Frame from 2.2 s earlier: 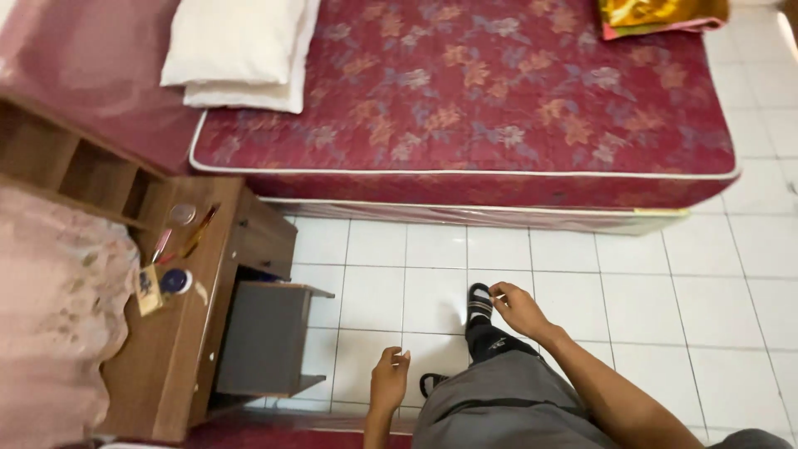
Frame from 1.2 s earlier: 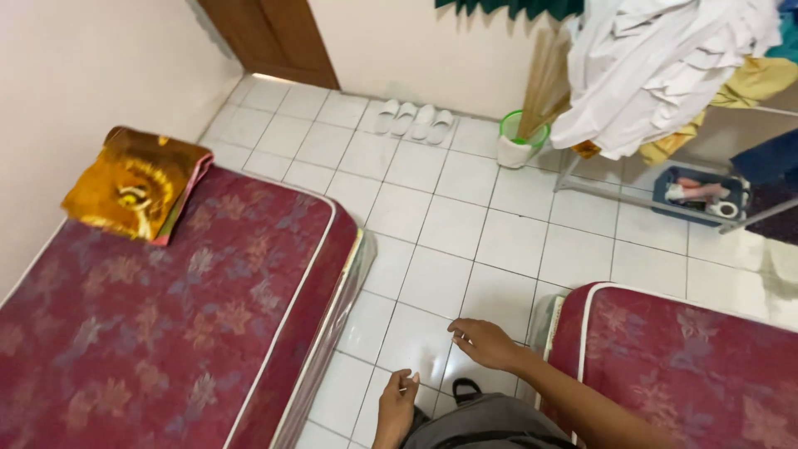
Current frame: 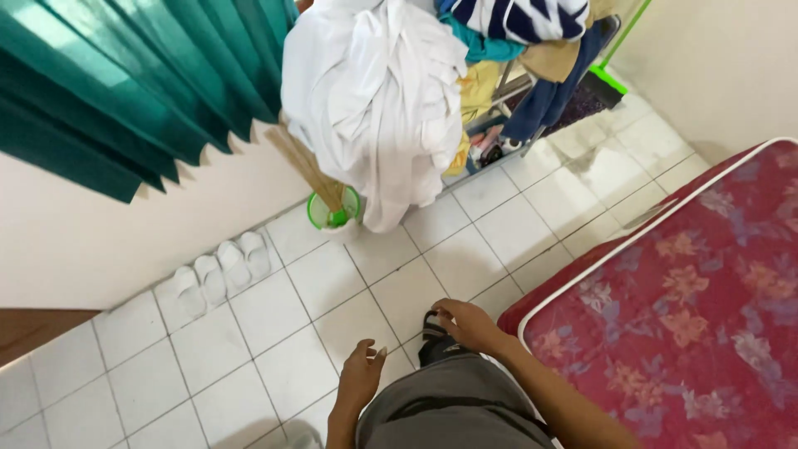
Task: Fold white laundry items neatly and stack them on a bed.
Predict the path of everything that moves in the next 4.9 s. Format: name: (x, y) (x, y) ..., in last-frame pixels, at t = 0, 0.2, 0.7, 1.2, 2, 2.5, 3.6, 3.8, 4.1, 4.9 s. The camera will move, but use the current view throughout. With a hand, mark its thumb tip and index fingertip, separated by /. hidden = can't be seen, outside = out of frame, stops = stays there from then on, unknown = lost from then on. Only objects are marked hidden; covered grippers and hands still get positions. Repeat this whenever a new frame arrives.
white bed sheet: (372, 106) (372, 106) (372, 106) (459, 137) (475, 36) (457, 79) (458, 88) (500, 73) (483, 81) (437, 137)
left hand: (384, 349)/(373, 343) (375, 320)/(365, 314) (378, 254)/(350, 250) (430, 217)/(425, 193) (440, 143)/(423, 137) (456, 149)/(441, 154) (416, 114)/(385, 109) (404, 113)/(390, 115) (450, 111)/(415, 88) (450, 200)/(459, 213)
right hand: (440, 320)/(436, 308) (443, 273)/(440, 263) (457, 163)/(485, 126) (458, 144)/(482, 112) (486, 174)/(479, 160) (484, 57)/(473, 42) (550, 92)/(542, 118) (660, 35)/(624, 49) (579, 94)/(572, 107) (430, 146)/(423, 137)

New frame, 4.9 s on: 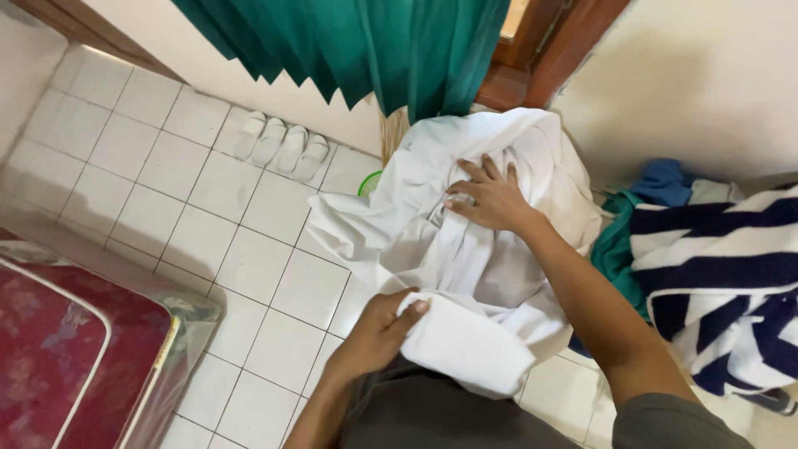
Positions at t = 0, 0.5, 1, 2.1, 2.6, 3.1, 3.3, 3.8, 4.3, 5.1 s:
white bed sheet: (443, 268) (321, 359) (204, 407) (371, 279) (322, 252) (254, 403) outside outside outside outside
left hand: (427, 304)/(430, 317) outside outside (324, 339)/(316, 323) (286, 329)/(274, 309) outside outside outside outside outside
right hand: (451, 208)/(451, 193) (433, 196)/(436, 159) (421, 194)/(421, 155) (532, 60)/(532, 56) (268, 371)/(247, 366) (368, 304)/(355, 247) (398, 274)/(391, 234) (364, 242)/(364, 240) outside/(296, 444) outside

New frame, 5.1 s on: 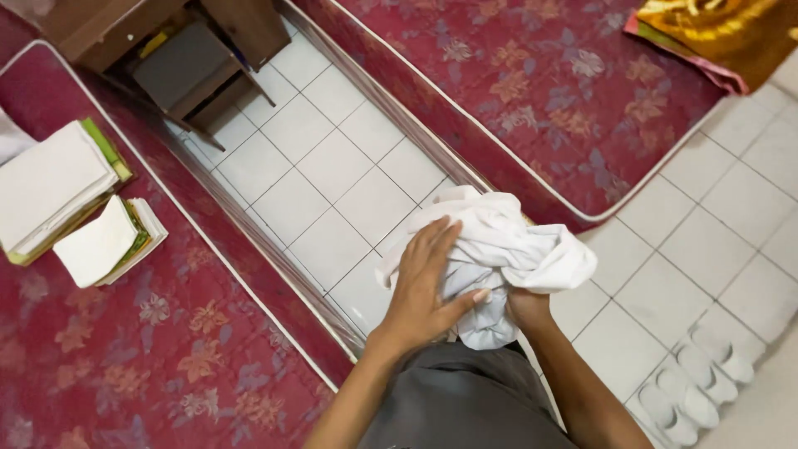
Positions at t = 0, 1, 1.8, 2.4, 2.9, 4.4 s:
white bed sheet: (496, 252) (403, 96) outside (480, 7) (462, 3) (433, 14)
left hand: (480, 297)/(460, 229) (379, 107)/(377, 97) outside (344, 12)/(346, 25) outside/(337, 1) outside
right hand: (456, 307)/(463, 256) (465, 111)/(457, 101) (473, 91)/(473, 86) (454, 138)/(457, 136) (395, 75)/(402, 79) (543, 92)/(546, 93)

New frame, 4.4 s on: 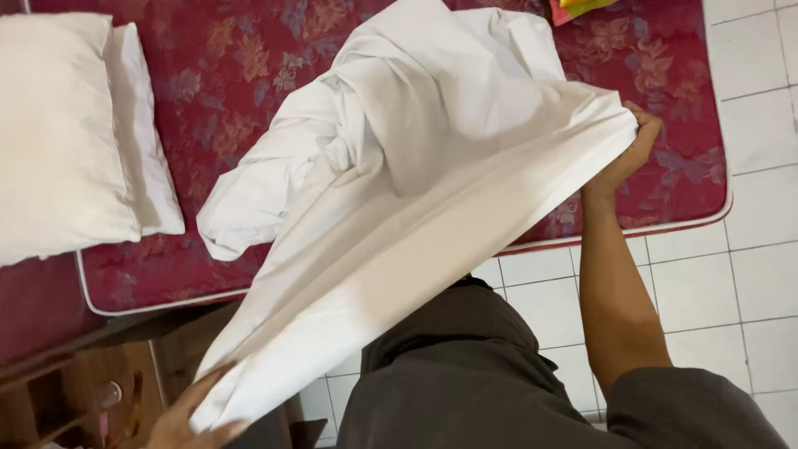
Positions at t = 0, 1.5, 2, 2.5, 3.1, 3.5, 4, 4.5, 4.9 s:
white bed sheet: (405, 187) (248, 243) (230, 251) (283, 243) (336, 293) (293, 296) (294, 301) (291, 240) (340, 245)
left hand: (246, 411)/(232, 364) (275, 305)/(313, 289) (296, 319)/(332, 309) (231, 342)/(241, 332) (308, 428)/(317, 420) (388, 430)/(391, 402) (326, 337)/(314, 327) (348, 230)/(300, 213) (372, 322)/(394, 297)
right hand: (615, 118)/(619, 115) (375, 314)/(375, 307) (338, 340)/(329, 329) (446, 368)/(465, 365) (586, 397)/(591, 393) (446, 377)/(429, 369) outside/(384, 447) outside (428, 258)/(439, 260)

